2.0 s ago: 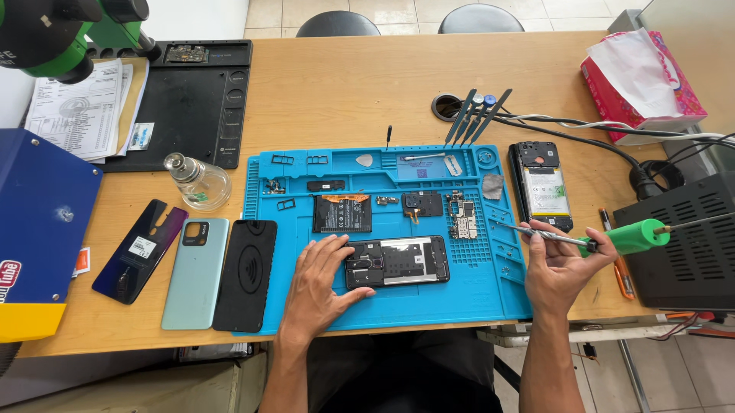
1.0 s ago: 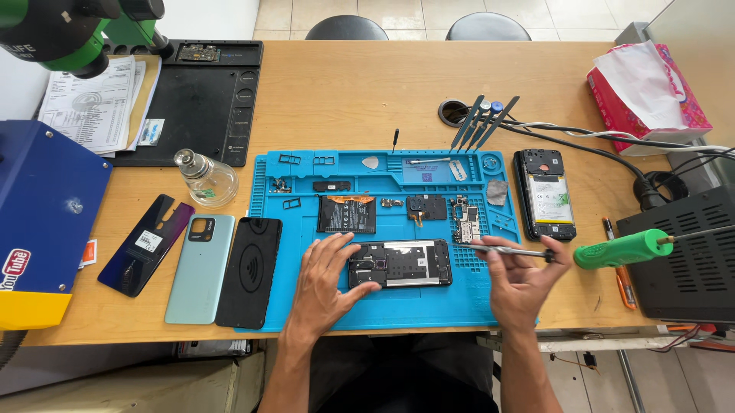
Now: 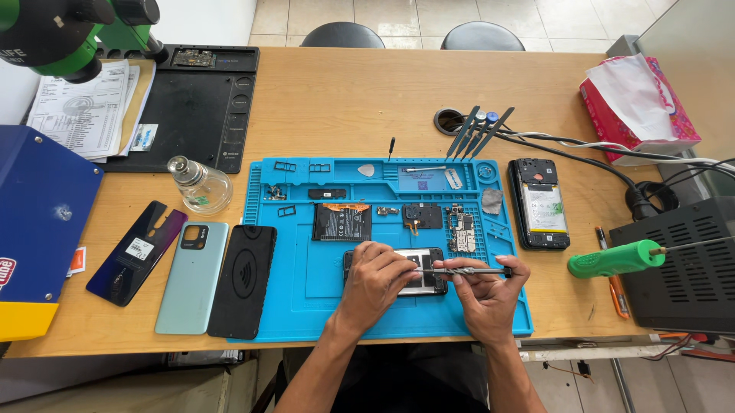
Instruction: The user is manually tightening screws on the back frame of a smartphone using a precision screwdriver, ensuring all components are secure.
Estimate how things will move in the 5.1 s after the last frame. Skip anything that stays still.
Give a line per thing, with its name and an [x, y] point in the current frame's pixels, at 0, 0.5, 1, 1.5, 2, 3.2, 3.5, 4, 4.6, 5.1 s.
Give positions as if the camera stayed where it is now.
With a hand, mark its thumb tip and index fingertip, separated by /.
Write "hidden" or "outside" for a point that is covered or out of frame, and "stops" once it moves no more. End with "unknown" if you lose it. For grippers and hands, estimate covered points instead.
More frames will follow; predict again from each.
silver precision screwdriver with black cap: [467, 271] [468, 270] [470, 269] [496, 260] stops
left hand: [420, 276]/[414, 264] [416, 270]/[414, 267] [415, 271]/[410, 267] [428, 285]/[417, 283] [428, 285]/[415, 283] [440, 288]/[423, 285] stops
right hand: [455, 276]/[490, 263] [456, 275]/[495, 255] [456, 273]/[498, 253] [480, 258]/[526, 247] stops

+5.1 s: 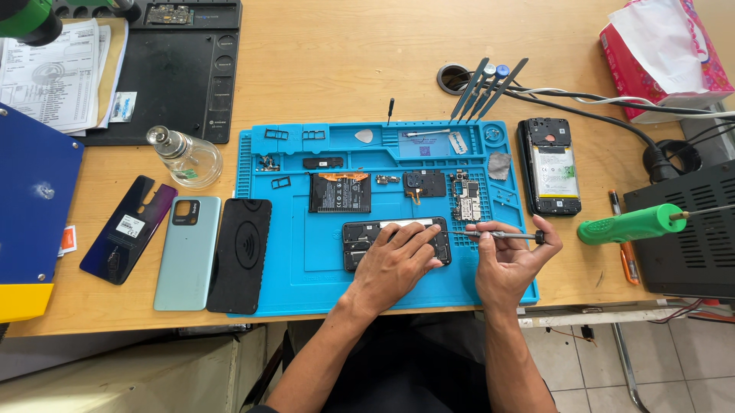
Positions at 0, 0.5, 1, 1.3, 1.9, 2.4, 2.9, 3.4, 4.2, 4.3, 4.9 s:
silver precision screwdriver with black cap: [503, 235] [480, 229] [475, 221] [474, 221] [458, 219] [459, 217] [451, 216] [458, 219] [452, 218] [453, 215] [478, 233]
left hand: [443, 261]/[426, 254] [442, 260]/[426, 253] [441, 259]/[424, 255] [442, 259]/[424, 255] [441, 260]/[424, 256] [435, 265]/[420, 257] [433, 267]/[420, 261] [433, 265]/[421, 257] [434, 260]/[423, 258] [432, 258]/[422, 256] [420, 251]/[411, 253]
right hand: [486, 231]/[536, 216] [465, 232]/[493, 204] [463, 229]/[486, 192] [464, 229]/[485, 192] [447, 224]/[465, 194] [447, 224]/[470, 184] [443, 219]/[461, 188] [448, 230]/[466, 195] [443, 232]/[454, 193] [448, 230]/[456, 194] [455, 243]/[531, 203]

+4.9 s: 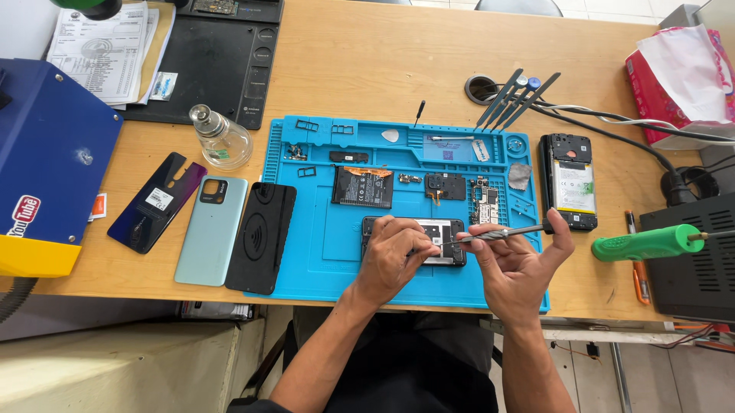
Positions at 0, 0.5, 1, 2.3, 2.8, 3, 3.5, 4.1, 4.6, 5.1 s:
silver precision screwdriver with black cap: [498, 234] [493, 237] [493, 238] [494, 218] [484, 216] stops
left hand: [439, 247]/[430, 249] [440, 249]/[431, 252] [439, 249]/[432, 250] [450, 263]/[439, 250] [451, 263]/[439, 251] [450, 263]/[438, 251] [451, 264]/[438, 251] [451, 263]/[437, 252] [459, 283]/[448, 263] [458, 298]/[452, 259]
right hand: [474, 242]/[553, 209] [463, 246]/[542, 212] [465, 248]/[545, 214] [480, 225]/[520, 198] [471, 226]/[501, 196] [476, 223]/[499, 192] [480, 222]/[506, 187] [464, 222]/[495, 186] [462, 219]/[498, 193] [475, 220]/[506, 188]

